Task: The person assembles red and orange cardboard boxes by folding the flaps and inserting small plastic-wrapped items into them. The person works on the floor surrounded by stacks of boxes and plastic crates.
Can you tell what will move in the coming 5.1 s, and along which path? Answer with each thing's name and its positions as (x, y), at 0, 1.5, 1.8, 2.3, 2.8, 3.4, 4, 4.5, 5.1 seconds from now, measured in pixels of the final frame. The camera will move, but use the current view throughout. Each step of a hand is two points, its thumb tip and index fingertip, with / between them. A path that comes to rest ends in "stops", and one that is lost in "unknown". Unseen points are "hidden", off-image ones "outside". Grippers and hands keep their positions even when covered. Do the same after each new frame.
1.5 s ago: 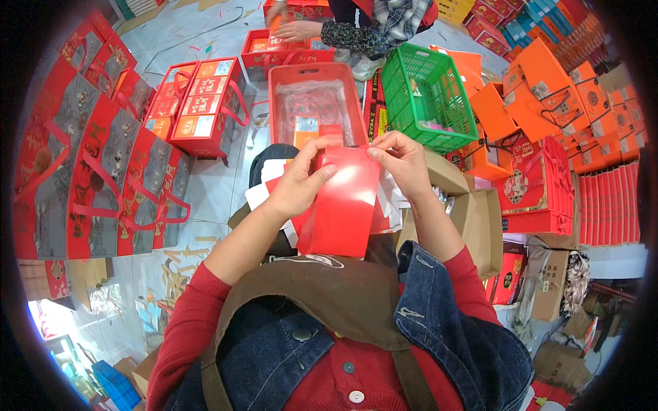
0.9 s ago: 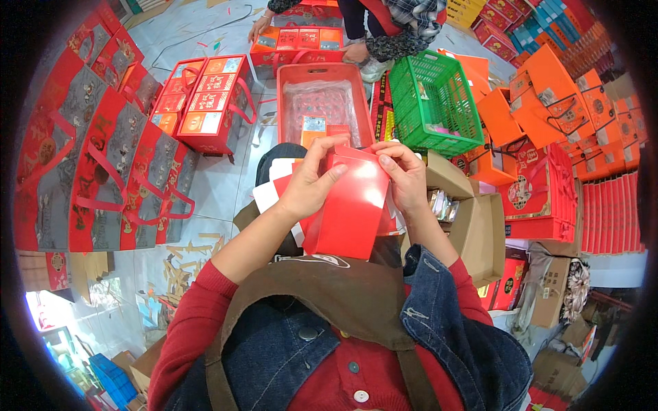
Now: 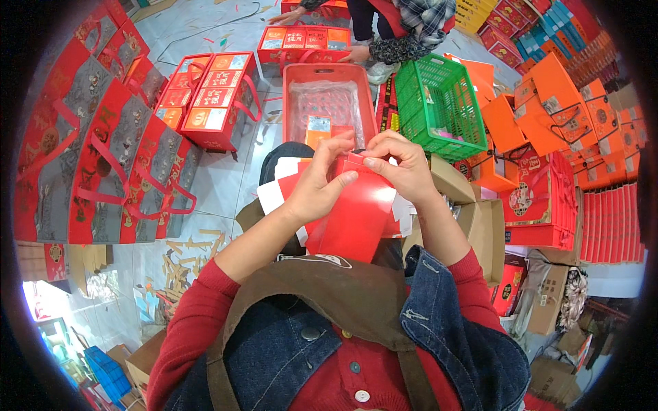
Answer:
small red cardboard box: (355, 208) (361, 211) (356, 207) (361, 206) (354, 209) (347, 210) (339, 208) (339, 202) (349, 207)
left hand: (354, 176)/(350, 143) (362, 193)/(338, 167) (359, 189)/(336, 163) (365, 207)/(363, 170) (353, 213)/(345, 179) (345, 199)/(346, 166) (340, 181)/(346, 163) (340, 167)/(336, 142) (348, 174)/(339, 143)
right hand: (367, 163)/(367, 158) (386, 184)/(384, 175) (383, 185)/(377, 174) (405, 185)/(387, 152) (386, 189)/(372, 168) (380, 188)/(364, 173) (368, 175)/(358, 155) (360, 166)/(352, 152) (347, 157)/(350, 157)

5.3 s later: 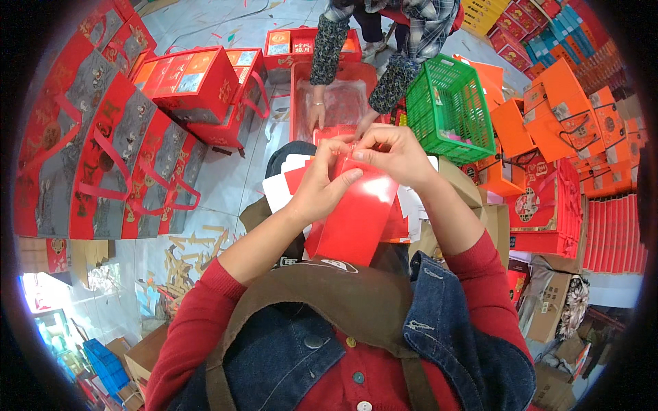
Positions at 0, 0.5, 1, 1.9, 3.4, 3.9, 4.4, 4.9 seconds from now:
small red cardboard box: (356, 211) (360, 218) (356, 223) (351, 197) (400, 191) (382, 206) (356, 205) (312, 179)
left hand: (358, 176)/(349, 153) (370, 208)/(354, 163) (367, 208)/(360, 178) (348, 143)/(356, 133) (377, 163)/(372, 150) (373, 186)/(369, 166) (340, 154)/(345, 154) (300, 134)/(301, 140)
right hand: (357, 158)/(359, 159) (385, 193)/(384, 184) (375, 192)/(368, 184) (398, 158)/(391, 146) (411, 208)/(430, 163) (384, 214)/(401, 176) (385, 174)/(399, 171) (425, 199)/(434, 202)

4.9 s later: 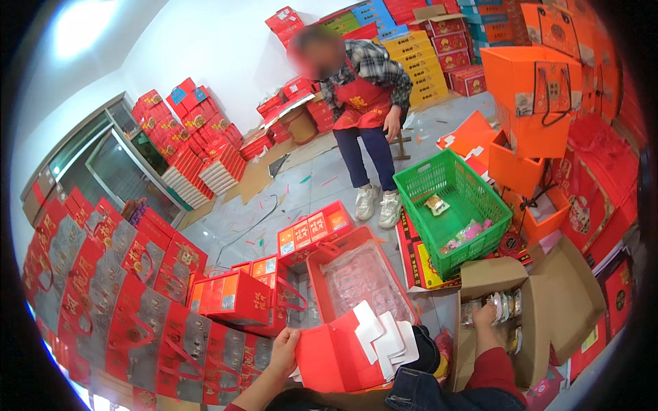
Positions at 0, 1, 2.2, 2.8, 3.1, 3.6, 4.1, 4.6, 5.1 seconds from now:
small red cardboard box: (318, 360) (311, 369) (319, 375) (317, 378) (317, 376) (318, 377) (315, 378) (283, 365) (326, 386)
plastic-wrapped mooncake: hidden hidden (359, 387) (383, 376) (367, 379) (356, 380) (342, 367) hidden hidden
left hand: (297, 331)/(299, 335) (296, 341)/(302, 330) (278, 367)/(279, 354) (275, 366)/(280, 356) (275, 368)/(280, 356) (278, 369)/(282, 357) (277, 373)/(279, 360) (255, 376)/(254, 362) (301, 372)/(307, 353)
right hand: (473, 307)/(485, 302) (476, 344)/(477, 341) (371, 397)/(373, 376) (384, 386)/(379, 374) (377, 379)/(382, 362) (371, 393)/(356, 391) (355, 387)/(339, 378) (322, 376)/(337, 338) (333, 371)/(336, 340)

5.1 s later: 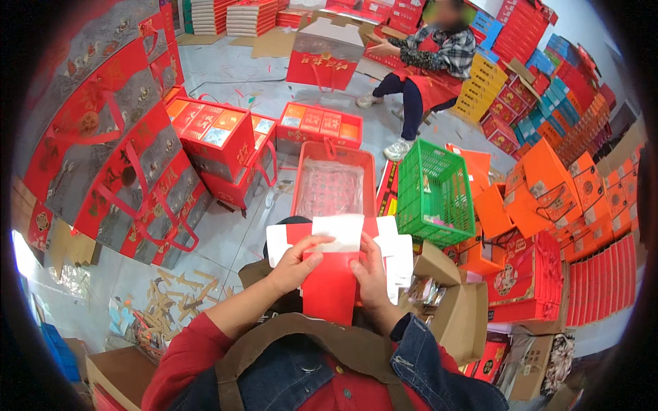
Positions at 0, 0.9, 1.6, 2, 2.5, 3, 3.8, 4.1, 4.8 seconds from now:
small red cardboard box: (331, 279) (339, 284) (343, 282) (340, 284) (341, 284) (339, 286) (348, 284) stops
left hand: (318, 255)/(328, 236) (329, 243)/(327, 241) (347, 261)/(338, 231) (350, 266)/(339, 241) (347, 264)/(337, 243) (344, 260)/(339, 244) (343, 263)/(335, 231) (334, 256)/(338, 243) (336, 264)/(322, 230)
right hand: (348, 267)/(360, 236) (371, 253)/(376, 237) (354, 253)/(348, 238) (346, 253)/(349, 251) (365, 252)/(363, 243) (363, 256)/(360, 249) (348, 258)/(347, 253) (347, 257)/(345, 242) (341, 261)/(328, 249)

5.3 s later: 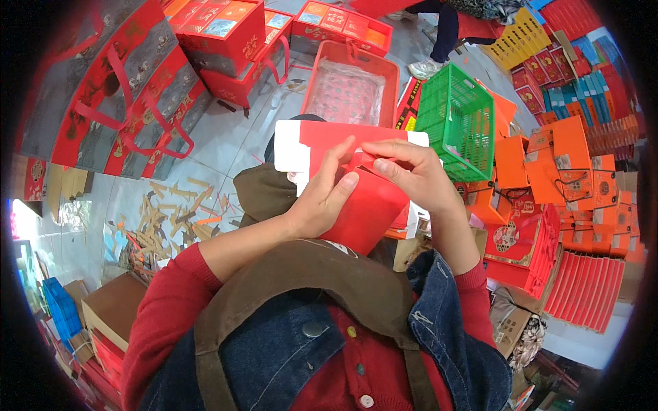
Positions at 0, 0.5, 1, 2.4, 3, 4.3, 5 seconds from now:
small red cardboard box: (365, 208) (368, 207) (357, 209) (389, 173) (379, 169) (340, 87) (345, 130)
stack of flat red box blanks: (352, 159) (352, 159) (352, 159) (352, 159) (352, 159) (355, 174) (360, 190)
left hand: (353, 176)/(350, 140) (360, 180)/(359, 145) (347, 173)/(356, 160) (370, 104)/(390, 124) (385, 139)/(386, 119) (335, 84)/(323, 72) (364, 163)/(385, 128)
right hand: (378, 166)/(368, 148) (374, 174)/(362, 162) (403, 184)/(401, 180) (397, 192)/(427, 156) (399, 186)/(423, 152) (401, 176)/(414, 147) (408, 201)/(408, 186)

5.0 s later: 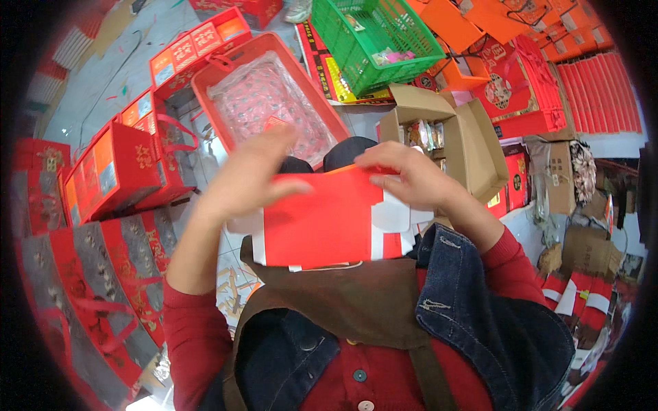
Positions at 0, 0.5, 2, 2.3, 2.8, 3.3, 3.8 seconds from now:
small orange cardboard box: hidden hidden (409, 203) (349, 189) (289, 139) (329, 198) (315, 237)
stack of flat red box blanks: (324, 218) (349, 240) (390, 275) (389, 273) (370, 288) stops
left hand: (306, 190)/(294, 132) (355, 254)/(341, 201) (378, 261)/(386, 239) (378, 253)/(384, 226) (288, 177)/(278, 149) (349, 231)/(325, 167) (321, 306)/(312, 148)
right hand: (378, 180)/(366, 166) (386, 160)/(388, 156) (398, 207)/(392, 211) (388, 161)/(386, 158) (374, 134)/(370, 125) (365, 200)/(346, 190) (379, 192)/outside

